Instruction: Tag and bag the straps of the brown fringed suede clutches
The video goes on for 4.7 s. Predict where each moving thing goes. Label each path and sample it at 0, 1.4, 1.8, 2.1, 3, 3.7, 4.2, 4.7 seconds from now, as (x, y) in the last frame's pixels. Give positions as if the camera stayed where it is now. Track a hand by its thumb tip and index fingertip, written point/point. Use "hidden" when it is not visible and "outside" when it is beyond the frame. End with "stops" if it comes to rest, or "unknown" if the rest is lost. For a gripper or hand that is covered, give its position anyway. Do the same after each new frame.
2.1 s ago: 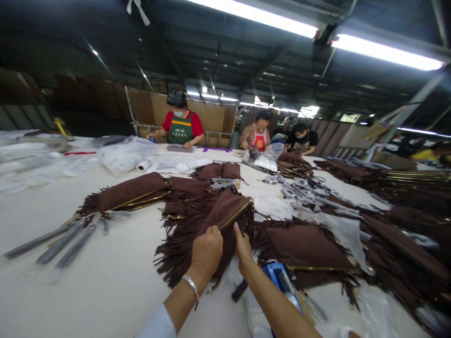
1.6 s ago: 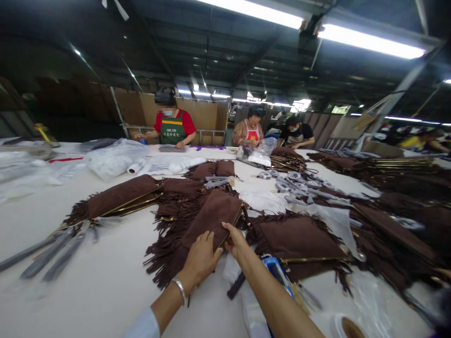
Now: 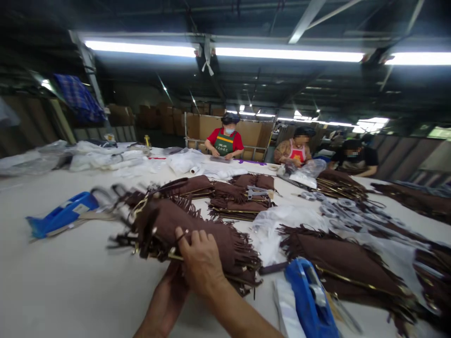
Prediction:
stack of brown fringed clutches: (189, 235) (186, 259) (225, 222) stops
small bunch of brown fringed clutches: (231, 197) (231, 197) (231, 197) (228, 196) (228, 208) (235, 210) (237, 204) (240, 205)
brown fringed clutches with wrapped straps: (230, 191) (230, 191) (229, 189) (229, 192) (226, 204) (236, 207) (237, 201) (240, 203)
right hand: (184, 255)/(180, 233) (217, 264)/(212, 258) (234, 196)/(231, 191) (229, 194)/(231, 193) (232, 201)/(229, 194) (249, 225)/(239, 210) (253, 197)/(247, 190) (248, 215)/(244, 197)

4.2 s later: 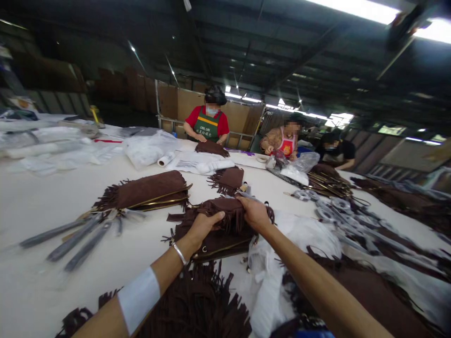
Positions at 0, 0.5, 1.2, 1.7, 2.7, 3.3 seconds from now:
stack of brown fringed clutches: (218, 244) (218, 244) (221, 227) (218, 229) (232, 227) (232, 227)
small bunch of brown fringed clutches: (222, 223) (226, 222) (243, 176) (241, 180) (194, 227) (164, 248)
brown fringed clutches with wrapped straps: (222, 210) (226, 212) (238, 160) (235, 164) (192, 211) (170, 236)
left hand: (225, 216)/(224, 211) (215, 223)/(220, 223) (213, 238)/(218, 224) (211, 245)/(220, 234) (192, 223)/(190, 222) (159, 250)/(160, 247)
right hand: (247, 210)/(237, 198) (238, 239)/(233, 209) (259, 167)/(264, 162) (259, 167)/(262, 162) (222, 240)/(217, 244) (178, 276)/(185, 288)

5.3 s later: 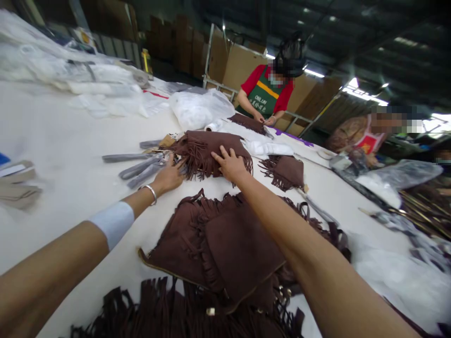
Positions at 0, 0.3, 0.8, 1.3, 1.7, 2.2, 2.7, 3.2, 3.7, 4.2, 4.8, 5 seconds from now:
stack of brown fringed clutches: (314, 239) (314, 239) (314, 239) (314, 239) (314, 239) (314, 239) (314, 239) (314, 239) (307, 256) (297, 253) (387, 316) (387, 316)
small bunch of brown fringed clutches: (225, 249) (225, 243) (232, 236) (215, 233) (206, 219) (181, 231) (187, 248) (186, 241) (172, 246) (216, 171) (223, 220) (233, 221)
right hand: (220, 169)/(212, 155) (254, 224)/(234, 200) (291, 258)/(282, 251) (296, 288)/(286, 258) (260, 303)/(256, 285) (229, 278)/(239, 281) (285, 299)/(278, 255) (278, 292)/(258, 268) (301, 287)/(289, 274) (320, 268)/(307, 257) (295, 246)/(285, 229) (299, 218)/(291, 215)

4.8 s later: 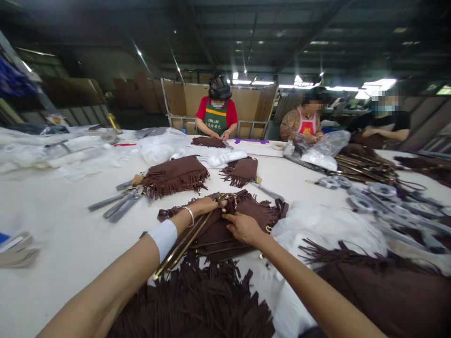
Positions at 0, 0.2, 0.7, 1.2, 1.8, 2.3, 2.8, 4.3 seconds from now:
stack of brown fringed clutches: (233, 230) (233, 230) (233, 230) (233, 230) (233, 230) (246, 236) (234, 231) hidden
small bunch of brown fringed clutches: (192, 225) (200, 224) (200, 220) (212, 209) (217, 216) (220, 210) (214, 213) outside
left hand: (228, 202)/(221, 204) (226, 198)/(221, 207) (222, 212)/(216, 211) (234, 205)/(230, 203) (252, 232)/(242, 218) (239, 205)/(238, 203) (244, 217)/(243, 213) outside
right hand: (232, 223)/(227, 215) (235, 203)/(233, 203) (239, 201)/(233, 197) (256, 201)/(254, 198) (271, 234)/(263, 224) (257, 242)/(260, 251) (239, 236)/(243, 238) outside

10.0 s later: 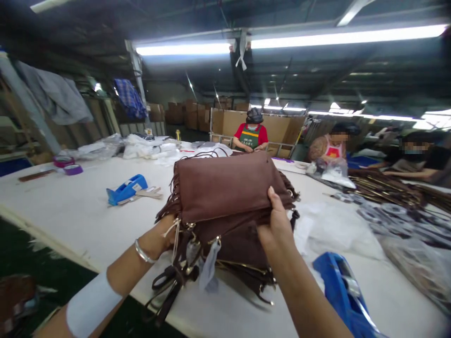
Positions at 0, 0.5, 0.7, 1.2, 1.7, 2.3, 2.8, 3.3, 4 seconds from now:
stack of brown clutches with gold zippers: (225, 192) (234, 227) (234, 227) (236, 227) (237, 228) (234, 233) (240, 237) (247, 233) (246, 229)
right hand: (269, 191)/(269, 188) (258, 238)/(259, 237) (258, 237)/(259, 236) (238, 245)/(233, 232) (252, 242)/(243, 227) (256, 245)/(249, 239) (255, 245)/(248, 239) (241, 247)/(237, 242) outside/(334, 316)

